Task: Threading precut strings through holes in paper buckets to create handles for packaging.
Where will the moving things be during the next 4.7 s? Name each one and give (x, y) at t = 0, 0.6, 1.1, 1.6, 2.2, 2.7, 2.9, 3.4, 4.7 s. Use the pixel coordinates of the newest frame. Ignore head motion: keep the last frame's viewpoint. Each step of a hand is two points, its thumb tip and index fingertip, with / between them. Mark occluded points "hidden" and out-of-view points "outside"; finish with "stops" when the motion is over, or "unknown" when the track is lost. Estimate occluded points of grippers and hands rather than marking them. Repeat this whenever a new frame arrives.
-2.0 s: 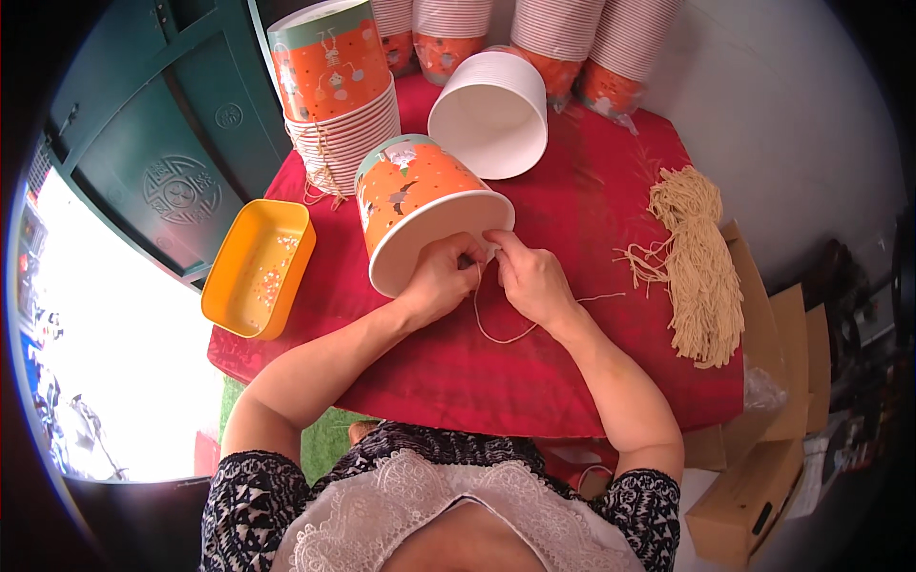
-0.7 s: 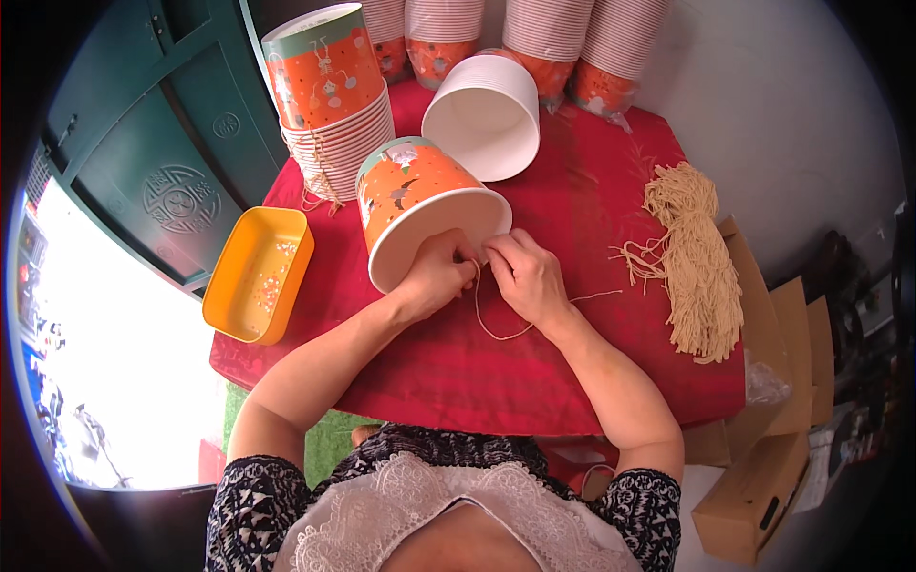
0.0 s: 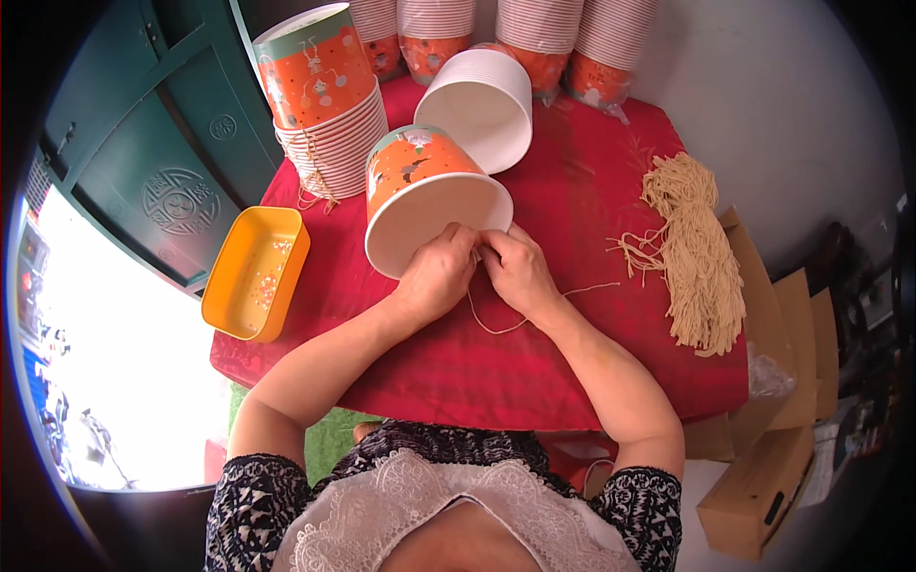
tan precut string: (504, 332) (503, 331) (503, 332) (503, 332) (507, 329) (511, 322) (511, 322) (512, 321) (515, 244)
left hand: (471, 254)/(472, 243) (461, 252)/(462, 243) (470, 254)/(465, 245) (466, 250)/(464, 243) (455, 247)/(457, 242) (450, 246)/(449, 245) (465, 256)/(464, 260) (465, 258)/(465, 254) (469, 255)/(467, 251)
right hand: (486, 248)/(480, 237) (490, 243)/(478, 231) (485, 249)/(475, 238) (484, 254)/(485, 245) (488, 271)/(494, 272) (490, 266)/(496, 272) (490, 265)/(493, 269) (489, 265)/(487, 263) (536, 230)/(535, 217)

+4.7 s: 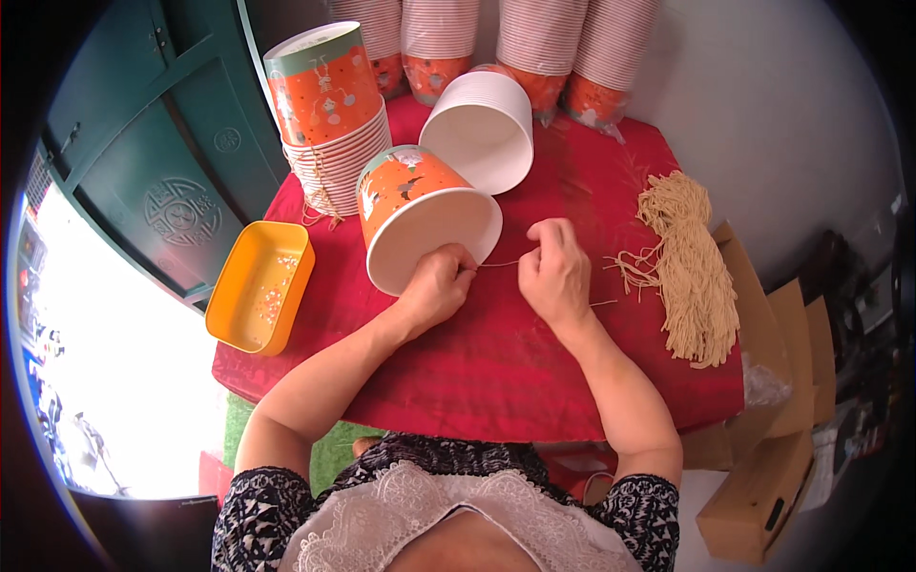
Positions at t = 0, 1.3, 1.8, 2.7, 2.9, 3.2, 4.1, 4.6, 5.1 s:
tan precut string: (515, 263) (563, 316) (565, 315) (563, 317) (566, 316) (567, 314) (575, 308) stops
right hand: (536, 250)/(536, 237) (482, 271)/(482, 267) (481, 271)/(482, 266) (481, 271)/(487, 269) (485, 274)/(489, 280) (486, 278)/(489, 284) (481, 274)/(478, 271) (480, 274)/(478, 273) (486, 280)/(488, 278)

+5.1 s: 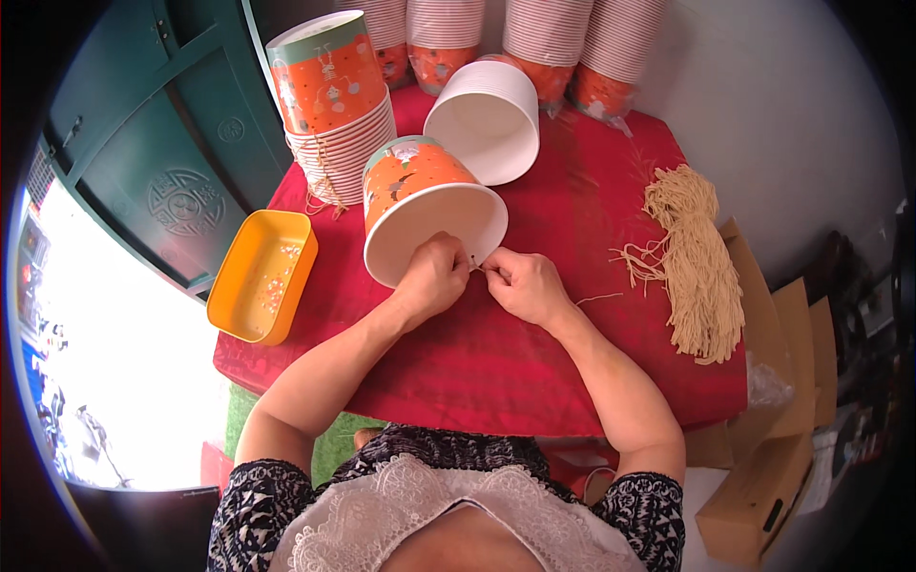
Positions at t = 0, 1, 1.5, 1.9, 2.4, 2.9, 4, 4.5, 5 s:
orange patterned paper bucket: (431, 209) (433, 208) (434, 209) (451, 218) (448, 268) (425, 239) (415, 274) (416, 274) (458, 284)
tan precut string: (578, 302) (581, 299) (577, 301) (592, 298) (552, 310) (508, 227) (512, 301) (489, 290) (498, 316)
left hand: (459, 264)/(458, 264) (454, 259)/(454, 261) (463, 262)/(461, 263) (519, 341)/(511, 327) (443, 311)/(490, 277) (429, 295)/(409, 285) (494, 402)/(496, 370) (476, 393)/(480, 386) (462, 368)/(470, 372)
right hand: (490, 271)/(491, 269) (498, 280)/(489, 279) (492, 251)/(501, 258) (518, 233)/(524, 242) (524, 224)/(530, 225) (540, 261)/(544, 262) (595, 342)/(571, 367) (524, 382)/(530, 342) (486, 382)/(495, 374)

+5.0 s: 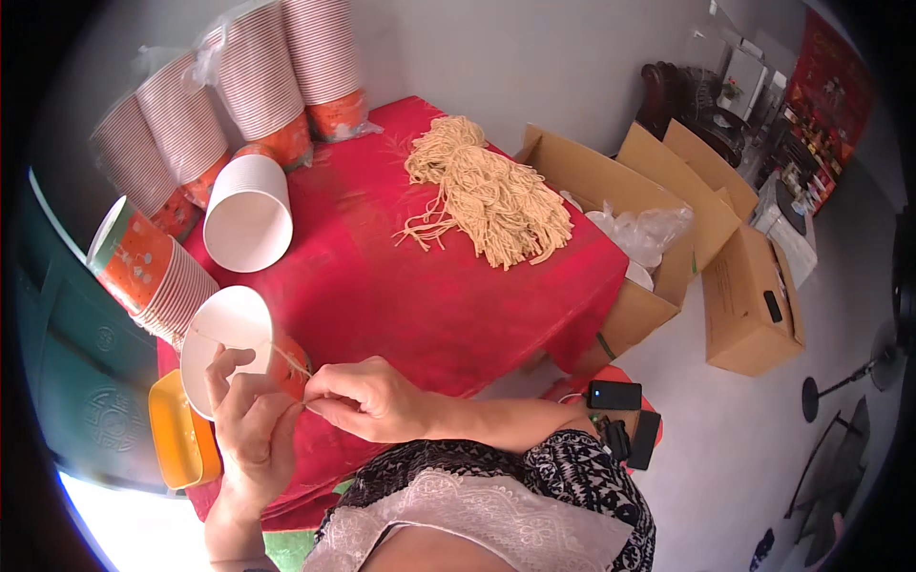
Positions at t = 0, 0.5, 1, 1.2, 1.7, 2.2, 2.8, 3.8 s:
orange patterned paper bucket: (240, 352) (260, 352) (285, 351) (277, 354) (256, 353) (227, 365) (218, 370) (226, 362)
tan precut string: (283, 356) (281, 370) (282, 380) (279, 383) (281, 381) (286, 366) (261, 371) (275, 363)
left hand: (291, 409)/(289, 408) (278, 413)/(279, 419) (271, 415)/(273, 421) (269, 419)/(270, 419) (248, 418)/(247, 418) (227, 427)/(224, 424) (239, 420)/(228, 416) (257, 389)/(270, 376)
right hand: (315, 408)/(312, 399) (300, 413)/(307, 410) (295, 422)/(303, 414) (295, 423)/(300, 419) (305, 406)/(311, 400) (330, 367)/(338, 369) (323, 362)/(315, 362) (305, 392)/(303, 396)

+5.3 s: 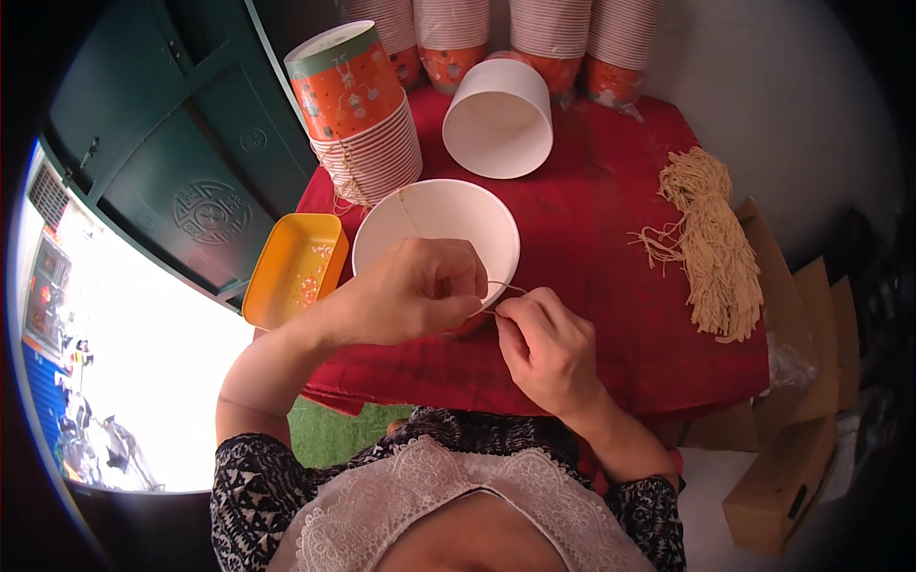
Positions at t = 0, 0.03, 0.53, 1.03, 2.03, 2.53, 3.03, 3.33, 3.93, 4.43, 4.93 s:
orange patterned paper bucket: (437, 257) (438, 258) (438, 258) (440, 260) (438, 234) stops
tan precut string: (501, 285) (502, 284) (502, 279) (506, 269) (501, 212) (507, 218) (508, 223) (510, 224) (506, 221) stops
left hand: (467, 307)/(465, 303) (470, 309)/(467, 304) (481, 299)/(478, 301) (488, 301)/(488, 299) (493, 255)/(486, 261) (496, 255)/(493, 253) (495, 254)/(493, 254) (498, 248)/(492, 255) (486, 263)/(487, 253) stops
right hand: (504, 318)/(508, 314) (503, 317)/(508, 313) (499, 317)/(506, 314) (526, 288)/(524, 278) (516, 252)/(509, 237) (511, 258)/(505, 239) (511, 255)/(514, 250) (508, 263)/(512, 259) (518, 244)/(516, 236) (515, 245)/(513, 239) (508, 254)/(501, 241)

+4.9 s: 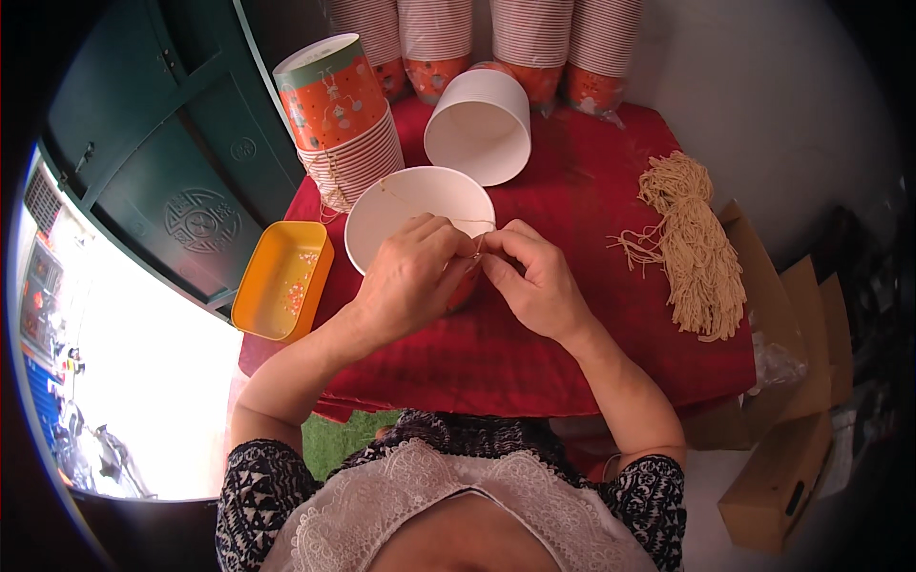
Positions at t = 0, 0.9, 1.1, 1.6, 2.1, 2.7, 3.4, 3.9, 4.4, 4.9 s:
tan precut string: (478, 222) (477, 242) (475, 240) (476, 230) (479, 229) (475, 235) (477, 238) (475, 242) (476, 238) (465, 233)
left hand: (462, 263)/(461, 254) (449, 247)/(443, 247) (446, 243)/(442, 240) (441, 252)/(441, 249) (447, 249)/(446, 246) (442, 270)/(438, 268) (450, 291)/(450, 282) (453, 274)/(450, 268) (450, 263)/(451, 253) (456, 280)/(459, 266)
right hand: (485, 257)/(478, 245) (488, 281)/(490, 275) (486, 280)/(487, 274) (486, 283)/(491, 276) (485, 277)/(491, 272) (482, 268)/(485, 264) (476, 270)/(481, 264) (475, 279)/(478, 271) (476, 273)/(476, 271) (474, 272)/(470, 272)

